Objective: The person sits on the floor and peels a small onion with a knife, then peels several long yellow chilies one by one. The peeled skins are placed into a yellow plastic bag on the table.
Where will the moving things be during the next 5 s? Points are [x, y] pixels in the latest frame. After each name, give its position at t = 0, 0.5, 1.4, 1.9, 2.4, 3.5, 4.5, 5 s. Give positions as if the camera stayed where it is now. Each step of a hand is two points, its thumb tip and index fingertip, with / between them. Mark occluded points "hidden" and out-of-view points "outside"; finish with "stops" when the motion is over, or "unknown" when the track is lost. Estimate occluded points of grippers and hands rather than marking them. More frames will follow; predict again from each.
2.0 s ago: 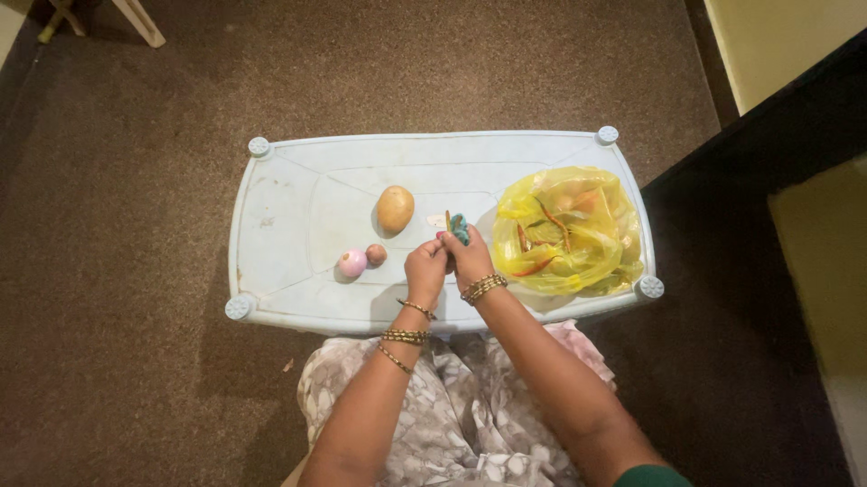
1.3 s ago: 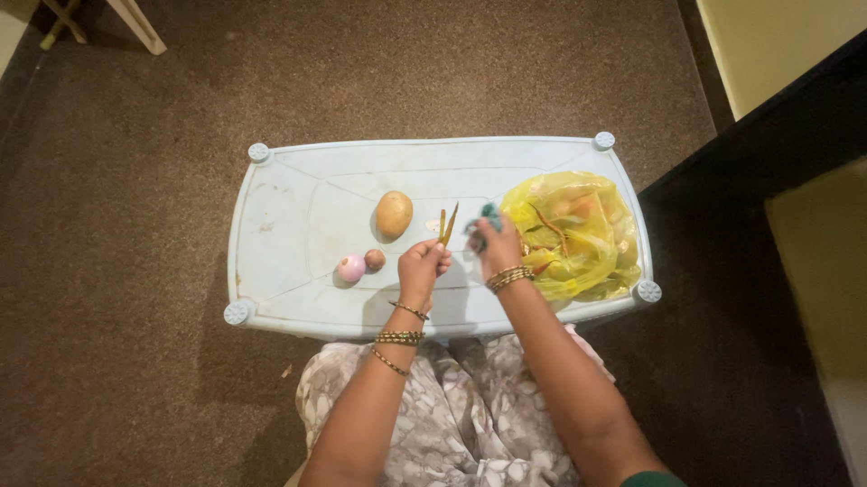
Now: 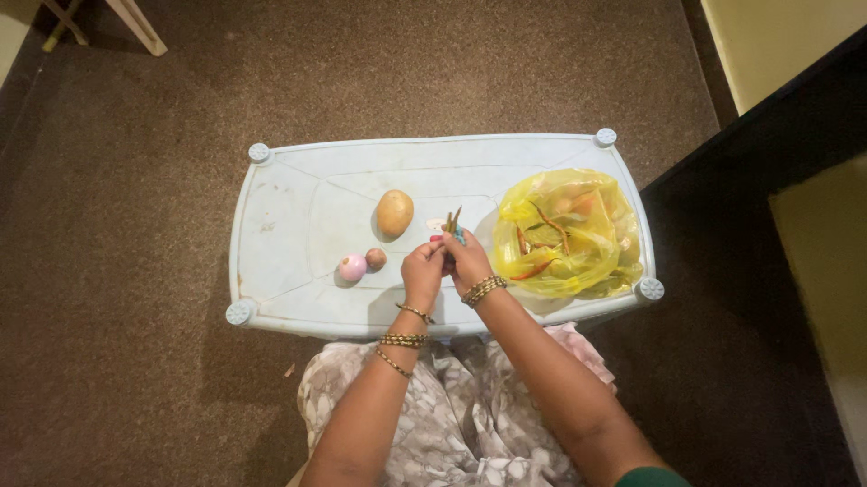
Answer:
small teal and pink cloth: [455, 238] [485, 218] [469, 229] [510, 216] [529, 230] [522, 228] [540, 228] [504, 241]
pair of thin yellow-green chilies: [451, 226] [475, 243] [465, 248] [444, 230] [438, 231] [448, 217] stops
bunch of green and orange chilies: hidden hidden hidden hidden hidden hidden [522, 252] [484, 261]
left hand: [444, 246]/[449, 244] [462, 261]/[467, 257] [459, 258]/[462, 254] [436, 247]/[438, 246] [429, 246]/[428, 250] [440, 251]/[435, 240] [447, 257]/[436, 233] [467, 276]/[471, 261]
right hand: [447, 237]/[443, 234] [482, 212]/[479, 208] [466, 224]/[465, 220] [509, 209]/[507, 205] [524, 234]/[533, 223] [524, 222]/[525, 222] [518, 229]/[518, 223] [487, 247]/[483, 242]

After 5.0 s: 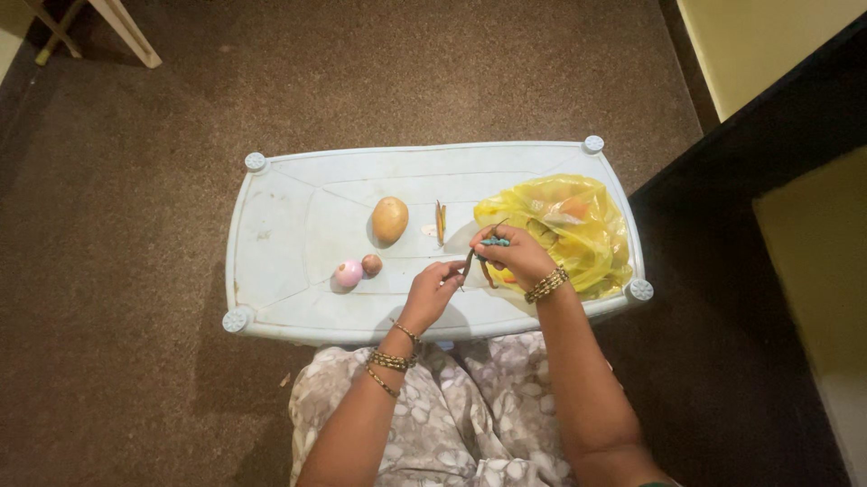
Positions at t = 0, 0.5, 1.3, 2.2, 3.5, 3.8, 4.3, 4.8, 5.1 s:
small teal and pink cloth: [494, 243] [472, 242] hidden [449, 270] [452, 253] [452, 247] [457, 244] [466, 241] [471, 234]
bunch of green and orange chilies: [475, 264] [430, 240] [431, 245] [441, 258] [442, 235] [445, 237] [450, 235] [460, 234] [463, 235]
left hand: [460, 279]/[463, 265] [436, 258]/[439, 262] [430, 258]/[434, 254] [448, 286]/[453, 268] [437, 262]/[439, 245] [437, 258]/[435, 236] [447, 259]/[447, 238] [448, 261]/[449, 249] [447, 259]/[450, 256]
right hand: [479, 250]/[474, 245] [475, 247]/[462, 229] [446, 270]/[422, 255] [455, 261]/[434, 246] [451, 242]/[450, 235] [438, 243]/[439, 230] [439, 242]/[440, 233] [450, 238]/[458, 222] [460, 229]/[466, 213]

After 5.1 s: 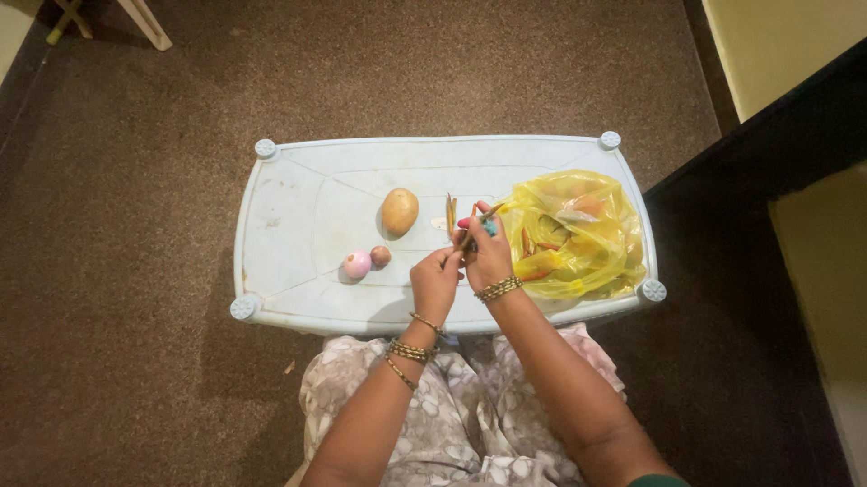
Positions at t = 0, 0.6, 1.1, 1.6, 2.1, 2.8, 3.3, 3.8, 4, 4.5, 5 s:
small teal and pink cloth: [484, 227] [474, 223] [462, 240] [470, 235] [485, 227] [461, 237] [448, 237] [460, 233] [475, 225] [468, 231] [456, 235]
bunch of green and orange chilies: [475, 229] [462, 227] [454, 222] [466, 224] [477, 236] [446, 219] [452, 219] [463, 225] [474, 233] [469, 221] [458, 220]
left hand: [459, 252]/[462, 249] [459, 256]/[463, 256] [451, 249]/[458, 259] [457, 252]/[463, 261] [467, 263]/[466, 273] [443, 246]/[451, 256] [446, 249]/[448, 250] [457, 256]/[457, 257] [467, 259]/[468, 260] [458, 255]/[460, 256] [450, 252]/[450, 258]
right hand: [473, 222]/[479, 206] [463, 233]/[475, 203] [471, 222]/[455, 231] [454, 236]/[454, 229] [475, 221]/[476, 216] [472, 223]/[462, 227] [442, 238]/[436, 222] [464, 224]/[458, 213] [478, 214]/[477, 208] [477, 221]/[466, 235] [443, 238]/[446, 235]

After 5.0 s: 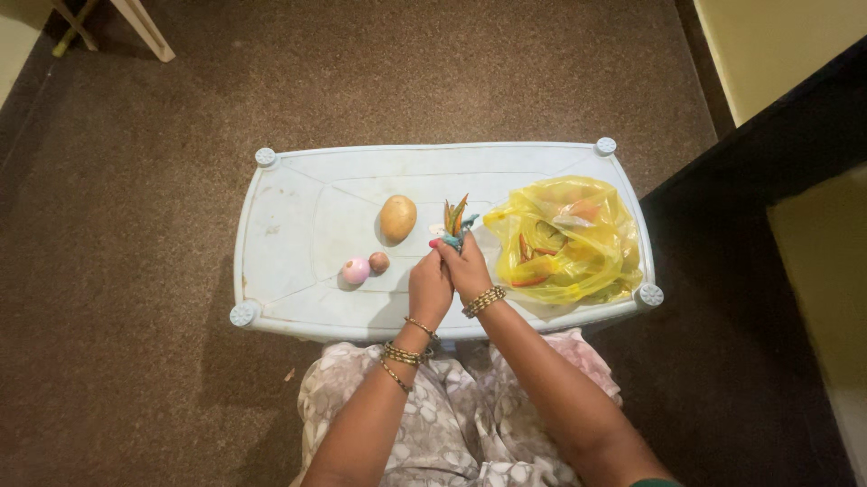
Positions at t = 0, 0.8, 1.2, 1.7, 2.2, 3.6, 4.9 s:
small teal and pink cloth: [454, 239] [489, 216] [502, 216] [456, 242] [471, 237] [466, 233] [462, 234]
bunch of green and orange chilies: [455, 225] [478, 246] [453, 228] [450, 223] [471, 228] [458, 226] [466, 228]
left hand: [447, 257]/[447, 262] [471, 274]/[467, 273] [449, 256]/[451, 258] [442, 253]/[444, 252] [461, 262]/[458, 263] [456, 257]/[455, 260] [459, 260]/[465, 268]
right hand: [440, 242]/[444, 240] [490, 211]/[486, 206] [516, 202]/[510, 198] [437, 247]/[450, 227] [458, 233]/[461, 222] [459, 234]/[454, 232] [455, 235]/[453, 228]

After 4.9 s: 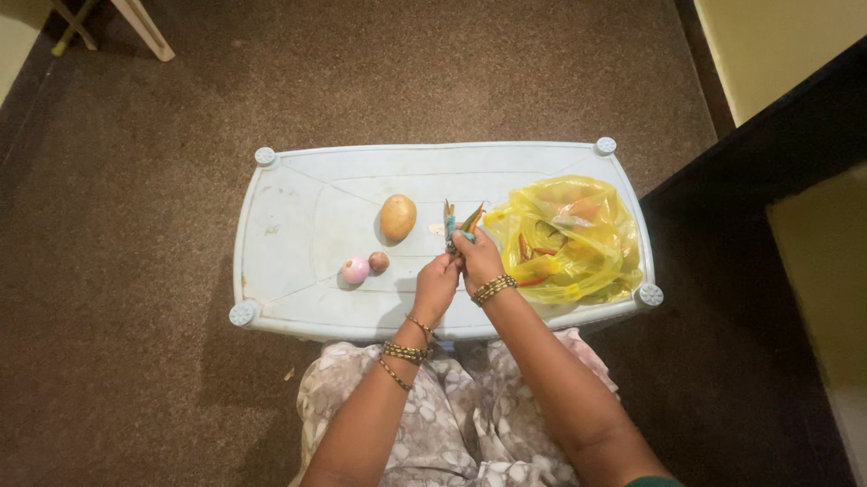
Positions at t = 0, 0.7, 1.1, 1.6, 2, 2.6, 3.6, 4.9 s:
small teal and pink cloth: [462, 233] [487, 224] [472, 227] [462, 230] [489, 219] [458, 230] [458, 241] [451, 242]
left hand: [460, 259]/[465, 267] [460, 261]/[466, 265] [449, 254]/[450, 256] [453, 258]/[453, 262] [459, 262]/[459, 263] [449, 253]/[447, 254] [457, 264]/[456, 261] [445, 253]/[444, 258]
right hand: [455, 234]/[453, 227] [497, 209]/[491, 208] [472, 226]/[474, 218] [458, 232]/[453, 222] [489, 218]/[492, 203] [462, 236]/[458, 227] [459, 238]/[460, 225] [442, 244]/[445, 224]

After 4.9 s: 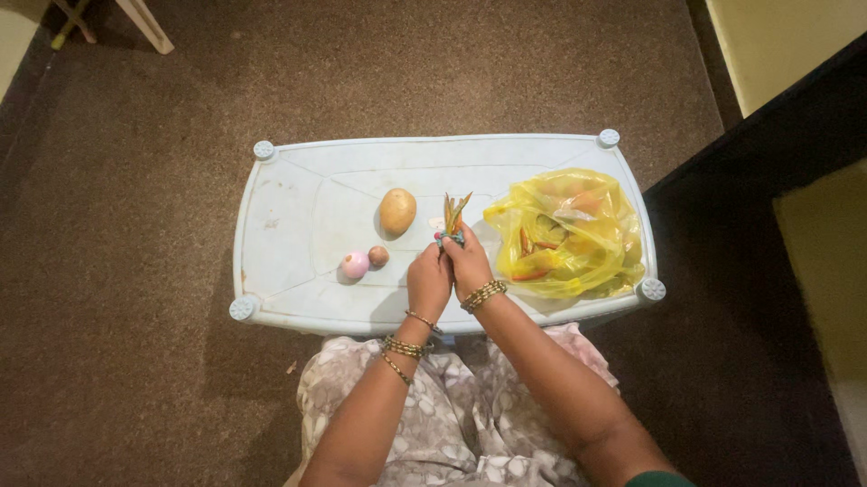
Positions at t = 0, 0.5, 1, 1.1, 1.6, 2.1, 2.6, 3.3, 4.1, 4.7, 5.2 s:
small teal and pink cloth: [452, 238] [468, 231] [490, 218] [495, 215] [449, 233] [468, 227] [481, 227] [468, 231] [457, 238] [465, 230] [472, 231]
bunch of green and orange chilies: [454, 221] [469, 230] [478, 238] [476, 234] [453, 215] [467, 226] [464, 223] [466, 223] [459, 220] [473, 229] [464, 231]
left hand: [447, 249]/[446, 254] [461, 258]/[458, 256] [468, 261]/[465, 259] [463, 256]/[461, 254] [445, 245]/[446, 246] [461, 254]/[458, 252] [456, 250]/[457, 252] [458, 253]/[458, 255] [448, 250]/[452, 247] [462, 255]/[458, 256] [457, 253]/[457, 254]
right hand: [444, 239]/[446, 219] [467, 226]/[465, 219] [500, 209]/[502, 199] [506, 205]/[510, 194] [448, 235]/[444, 220] [472, 223]/[469, 211] [489, 215]/[486, 204] [461, 223]/[457, 216] [447, 234]/[446, 225] [470, 218]/[465, 215] [478, 209]/[472, 211]

